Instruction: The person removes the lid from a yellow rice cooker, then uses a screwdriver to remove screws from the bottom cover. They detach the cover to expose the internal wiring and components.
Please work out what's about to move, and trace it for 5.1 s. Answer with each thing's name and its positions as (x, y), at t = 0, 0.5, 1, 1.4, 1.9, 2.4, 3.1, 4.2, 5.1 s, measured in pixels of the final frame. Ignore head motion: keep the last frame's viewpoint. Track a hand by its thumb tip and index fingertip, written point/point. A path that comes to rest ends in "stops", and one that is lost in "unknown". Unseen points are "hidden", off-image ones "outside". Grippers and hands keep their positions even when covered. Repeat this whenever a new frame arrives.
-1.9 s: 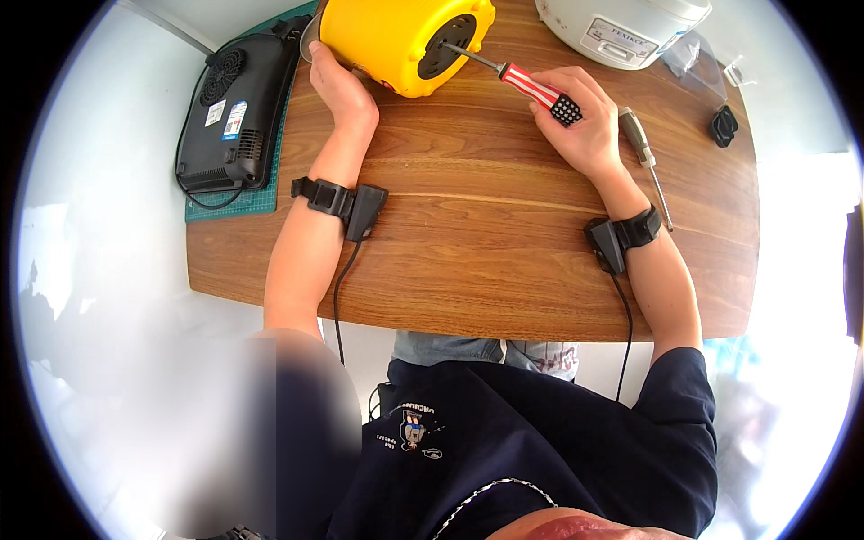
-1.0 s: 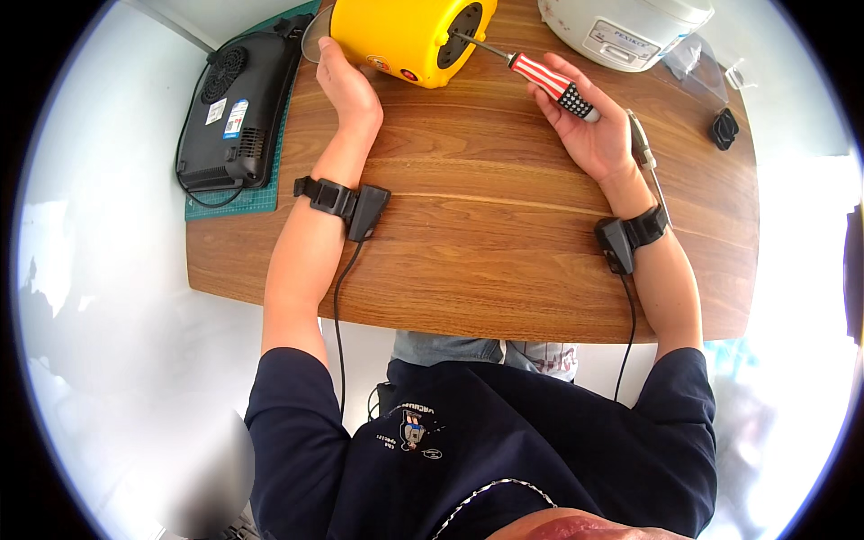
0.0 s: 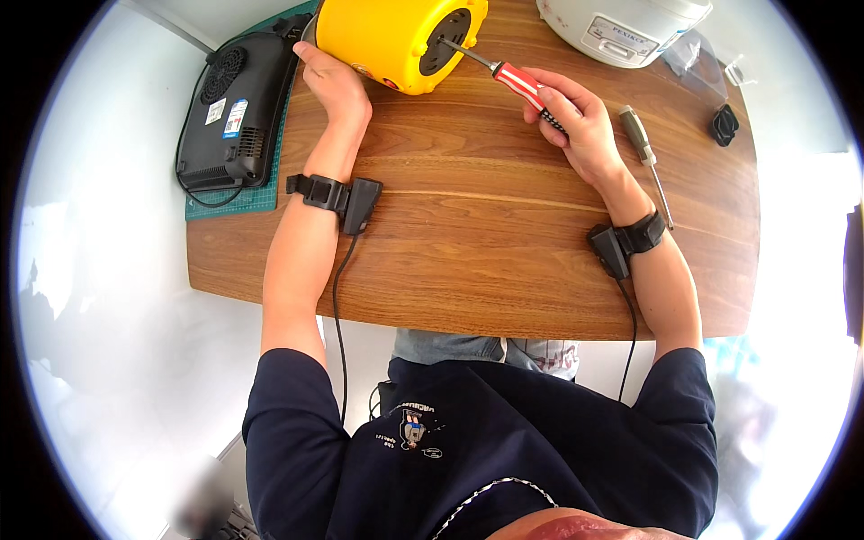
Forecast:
stars-and-stripes screwdriver: (512, 78) (520, 80) (517, 84) (514, 86) (516, 87) (514, 89) (510, 89) (505, 91) (492, 91)
left hand: (296, 49)/(346, 41) (298, 48)/(347, 45) (301, 49)/(348, 47) (301, 47)/(347, 46) (302, 48)/(342, 39) (302, 48)/(342, 42) (303, 48)/(335, 32) outside outside
right hand: (540, 92)/(520, 76) (545, 97)/(528, 77) (538, 102)/(524, 82) (537, 106)/(528, 78) (546, 92)/(519, 85) (534, 110)/(524, 78) (556, 93)/(518, 73) (530, 99)/(503, 85) (510, 114)/(496, 87)

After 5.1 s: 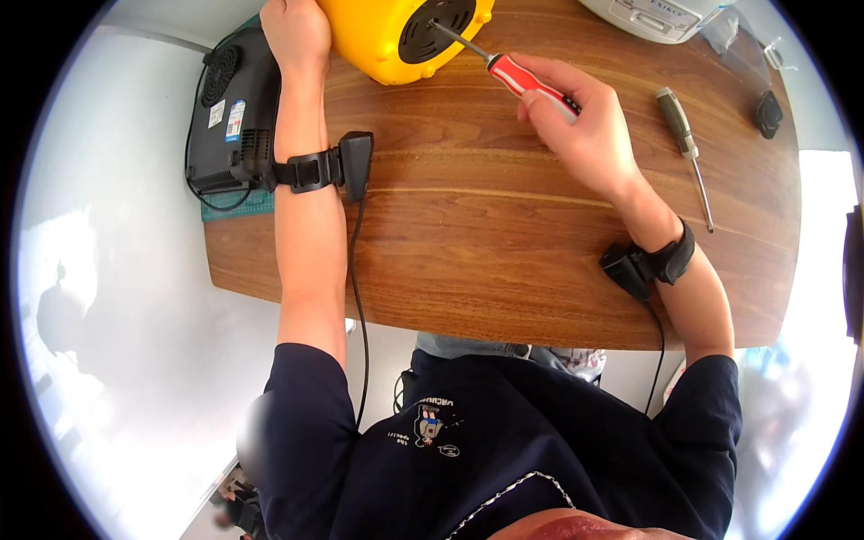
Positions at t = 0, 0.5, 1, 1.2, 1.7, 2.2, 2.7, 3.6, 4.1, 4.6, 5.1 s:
stars-and-stripes screwdriver: (509, 73) (508, 73) (516, 76) (512, 71) (527, 63) (521, 63) (526, 58) (524, 52) (511, 62) (513, 58) (519, 52)
right hand: (532, 99)/(514, 67) (540, 106)/(512, 69) (557, 88)/(529, 61) (538, 104)/(522, 73) (597, 72)/(552, 49) (560, 81)/(542, 65) (591, 65)/(564, 50) (596, 59)/(546, 48) (532, 90)/(529, 90) (543, 87)/(546, 60) (548, 80)/(567, 51)

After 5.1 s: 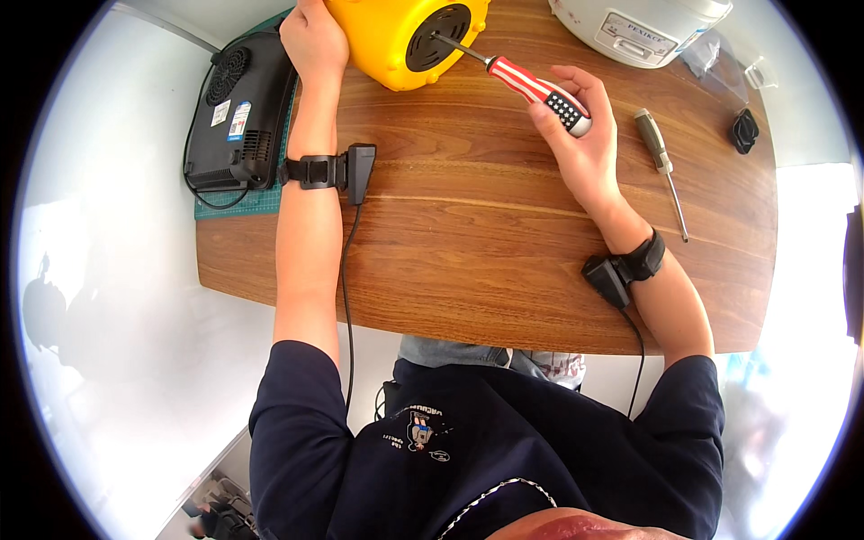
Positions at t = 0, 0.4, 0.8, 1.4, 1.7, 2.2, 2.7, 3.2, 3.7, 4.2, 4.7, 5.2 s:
right hand: (534, 100)/(553, 74) (533, 104)/(548, 79) (544, 101)/(549, 85) (551, 97)/(556, 71) (567, 87)/(554, 74) (550, 93)/(558, 74) (537, 103)/(547, 73) (533, 106)/(545, 69) (541, 94)/(565, 50) (533, 108)/(547, 79) (535, 109)/(544, 74) (542, 105)/(543, 76)

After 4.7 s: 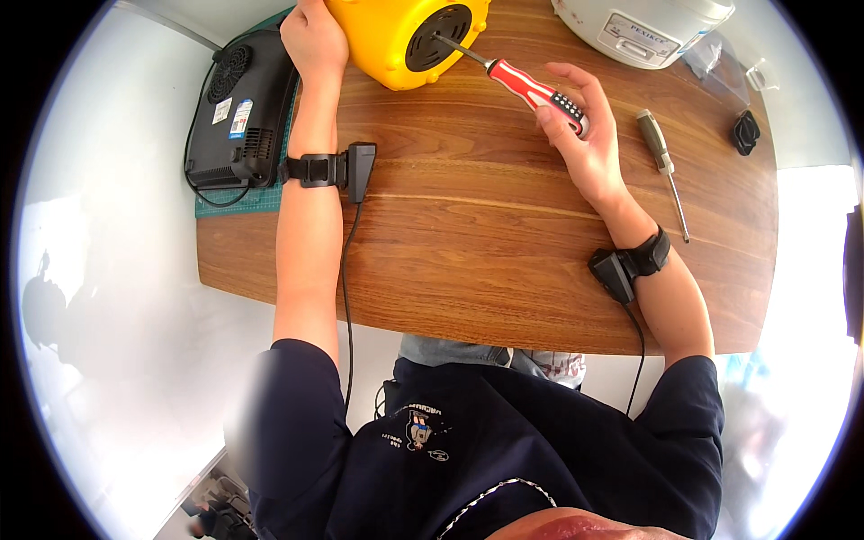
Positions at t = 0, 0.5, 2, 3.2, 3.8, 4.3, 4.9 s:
right hand: (537, 109)/(546, 74) (544, 105)/(545, 76) (534, 106)/(548, 69) (541, 108)/(552, 77) (557, 95)/(563, 64) (531, 116)/(551, 84) (537, 109)/(538, 112)

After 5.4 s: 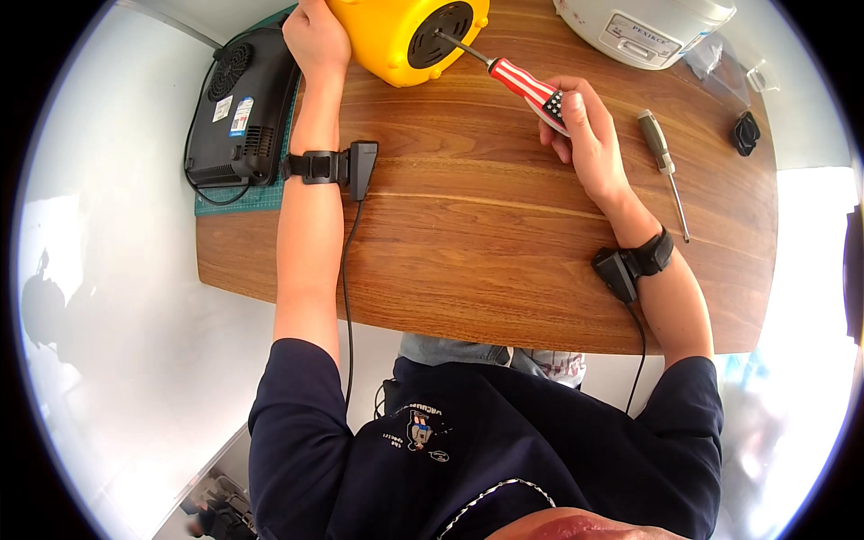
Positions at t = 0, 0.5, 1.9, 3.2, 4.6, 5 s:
right hand: (542, 107)/(545, 96) (536, 103)/(548, 82) (539, 109)/(554, 76) (536, 117)/(538, 80) (538, 117)/(539, 88) (557, 96)/(568, 66)

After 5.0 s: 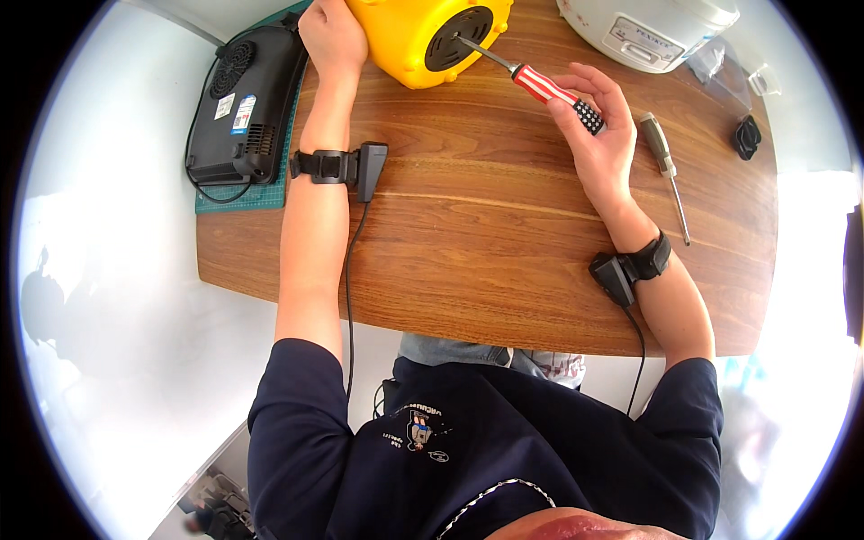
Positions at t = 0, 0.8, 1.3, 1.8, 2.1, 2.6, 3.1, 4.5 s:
stars-and-stripes screwdriver: (531, 81) (530, 67) (538, 56) stops
right hand: (560, 97)/(572, 68) (571, 89)/(576, 72) (595, 72)/(585, 59) (597, 69)/(589, 50) (591, 74)/(589, 53) (599, 69)/(590, 46) (590, 70)/(586, 47) (582, 77)/(587, 49)

